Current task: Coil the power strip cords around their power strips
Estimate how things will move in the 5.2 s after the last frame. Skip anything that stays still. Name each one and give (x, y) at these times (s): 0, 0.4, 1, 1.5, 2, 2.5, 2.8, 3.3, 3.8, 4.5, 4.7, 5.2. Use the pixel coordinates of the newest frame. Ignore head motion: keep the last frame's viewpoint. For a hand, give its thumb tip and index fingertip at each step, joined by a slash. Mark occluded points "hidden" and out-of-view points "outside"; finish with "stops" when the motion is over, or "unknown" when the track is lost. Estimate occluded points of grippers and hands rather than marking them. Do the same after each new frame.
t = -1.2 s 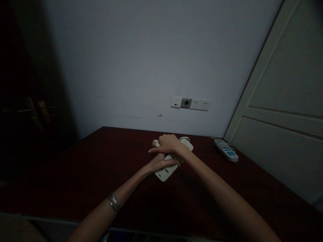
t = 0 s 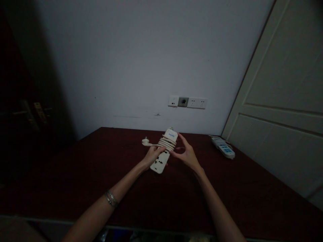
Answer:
white power strip with cream cord: (164, 151) (160, 145) (166, 143) (165, 145) (167, 142) (160, 150) (161, 150) (160, 150) stops
left hand: (166, 147)/(167, 151) (164, 147)/(163, 140) (165, 150)/(167, 141) (165, 152)/(160, 139) (168, 155)/(161, 139) (162, 145)/(163, 146) (165, 147)/(163, 145) (163, 145)/(163, 148) (163, 147)/(164, 149) (159, 146)/(163, 146) (160, 152)/(163, 149) (161, 153)/(163, 149)
right hand: (172, 152)/(177, 133) (156, 151)/(163, 135) (163, 145)/(165, 137) (164, 143)/(169, 134) (167, 143)/(177, 134) (165, 145)/(164, 140) (173, 142)/(168, 149) (167, 148)/(167, 149) (166, 155)/(169, 155) (163, 156)/(167, 157) (164, 156)/(167, 157) (162, 156)/(164, 154)

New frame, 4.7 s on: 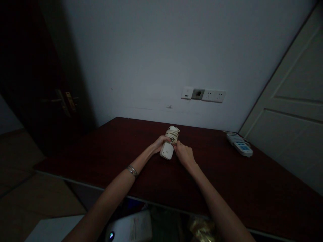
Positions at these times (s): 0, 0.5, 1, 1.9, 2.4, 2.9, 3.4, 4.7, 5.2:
white power strip with cream cord: (170, 143) (170, 141) (172, 141) (175, 143) (175, 145) (173, 144) (173, 143) (173, 134) (196, 132)
left hand: (171, 141)/(174, 139) (171, 142)/(174, 138) (171, 142)/(174, 135) (170, 147)/(176, 139) (170, 148)/(176, 139) (170, 147)/(172, 131) (170, 147)/(171, 132) (172, 136)/(165, 127) (169, 137)/(169, 133)
right hand: (174, 146)/(177, 146) (173, 145)/(174, 143) (172, 145)/(177, 144) (174, 146)/(187, 129) (177, 145)/(183, 135) (173, 148)/(183, 130) (175, 150)/(182, 131) (174, 145)/(174, 141) (199, 138)/(198, 138)

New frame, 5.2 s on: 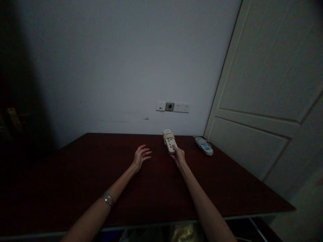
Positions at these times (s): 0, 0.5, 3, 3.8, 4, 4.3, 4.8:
white power strip with cream cord: (170, 141) (193, 143) stops
left hand: (146, 150)/(146, 146) (146, 152)/(146, 149) (147, 155)/(147, 151) stops
right hand: (173, 146)/(172, 147) (198, 146)/(197, 144) (194, 145)/(198, 144) (192, 148)/(200, 145) (191, 147)/(197, 146) (191, 147)/(194, 147) (193, 147)/(195, 148)

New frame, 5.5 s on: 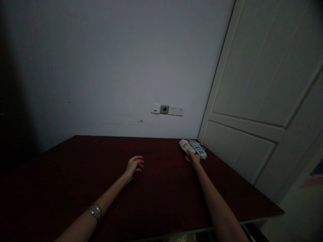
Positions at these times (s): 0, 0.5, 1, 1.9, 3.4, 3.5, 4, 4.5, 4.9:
white power strip with cream cord: (187, 148) (188, 148) (188, 148) (188, 149) (188, 149) (188, 149) (188, 148) (185, 144) (149, 147)

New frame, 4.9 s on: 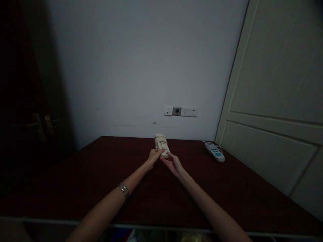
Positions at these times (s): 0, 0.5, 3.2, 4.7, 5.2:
white power strip with cream cord: (162, 146) (149, 150) (155, 155) stops
white power strip with blue sockets: (216, 152) (216, 152) (171, 152) (162, 158) (162, 158)
left hand: (164, 149)/(164, 153) (148, 150)/(150, 151) (150, 150)/(150, 158) (153, 154)/(150, 161) (158, 158)/(153, 162)
right hand: (167, 153)/(165, 152) (164, 155)/(161, 160) (175, 155)/(175, 156) (176, 158)/(177, 164) (177, 156)/(177, 163)

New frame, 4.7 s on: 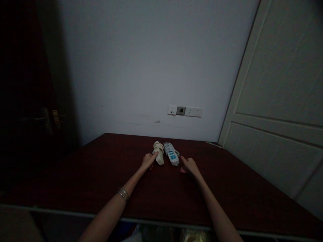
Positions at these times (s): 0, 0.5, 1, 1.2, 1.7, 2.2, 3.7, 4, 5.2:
white power strip with cream cord: (158, 153) (159, 153) (157, 152) (159, 149) (165, 146) (163, 151) (161, 149) (172, 140) (191, 149)
left hand: (158, 152)/(155, 159) (162, 156)/(157, 160) (157, 154)/(156, 162) (158, 151)/(158, 159) (166, 166)/(166, 162) (159, 153)/(159, 152) (151, 139)/(152, 139) (137, 123)/(137, 124) (96, 102)/(91, 101)
right hand: (180, 156)/(181, 162) (182, 155)/(181, 162) (181, 155)/(179, 161) (175, 152)/(173, 155) (162, 152)/(165, 146) (162, 153)/(165, 149) (165, 161)/(165, 149) (173, 152)/(177, 141) (196, 152)/(192, 150)

